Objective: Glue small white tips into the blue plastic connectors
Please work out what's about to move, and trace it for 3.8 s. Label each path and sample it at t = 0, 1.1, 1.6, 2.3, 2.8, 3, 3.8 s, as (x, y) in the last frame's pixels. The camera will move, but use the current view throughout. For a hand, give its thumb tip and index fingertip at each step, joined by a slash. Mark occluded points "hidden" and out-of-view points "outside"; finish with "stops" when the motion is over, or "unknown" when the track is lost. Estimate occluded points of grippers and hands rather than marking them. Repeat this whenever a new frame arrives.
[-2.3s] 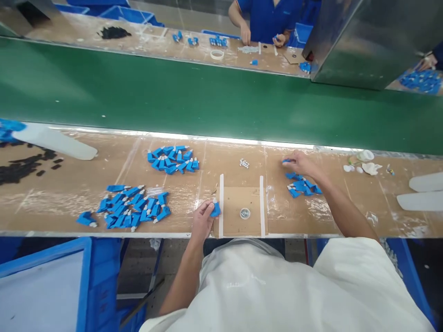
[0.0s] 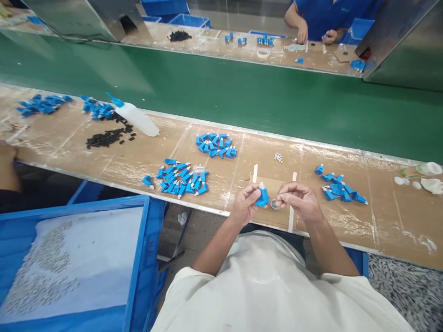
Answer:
blue plastic connector: (263, 196) (270, 198) (269, 198) (269, 199) (270, 204) (271, 204) (214, 134)
left hand: (260, 191)/(262, 190) (270, 193)/(268, 193) (268, 193)/(268, 193) (268, 192)/(270, 197) (270, 197)/(271, 202) (271, 197)/(270, 201) (210, 131)/(214, 135)
right hand: (280, 196)/(279, 196) (274, 193)/(274, 197) (273, 194)/(274, 193) (277, 195)/(269, 187) (277, 199)/(269, 190) (276, 200)/(267, 193) (287, 206)/(280, 202)

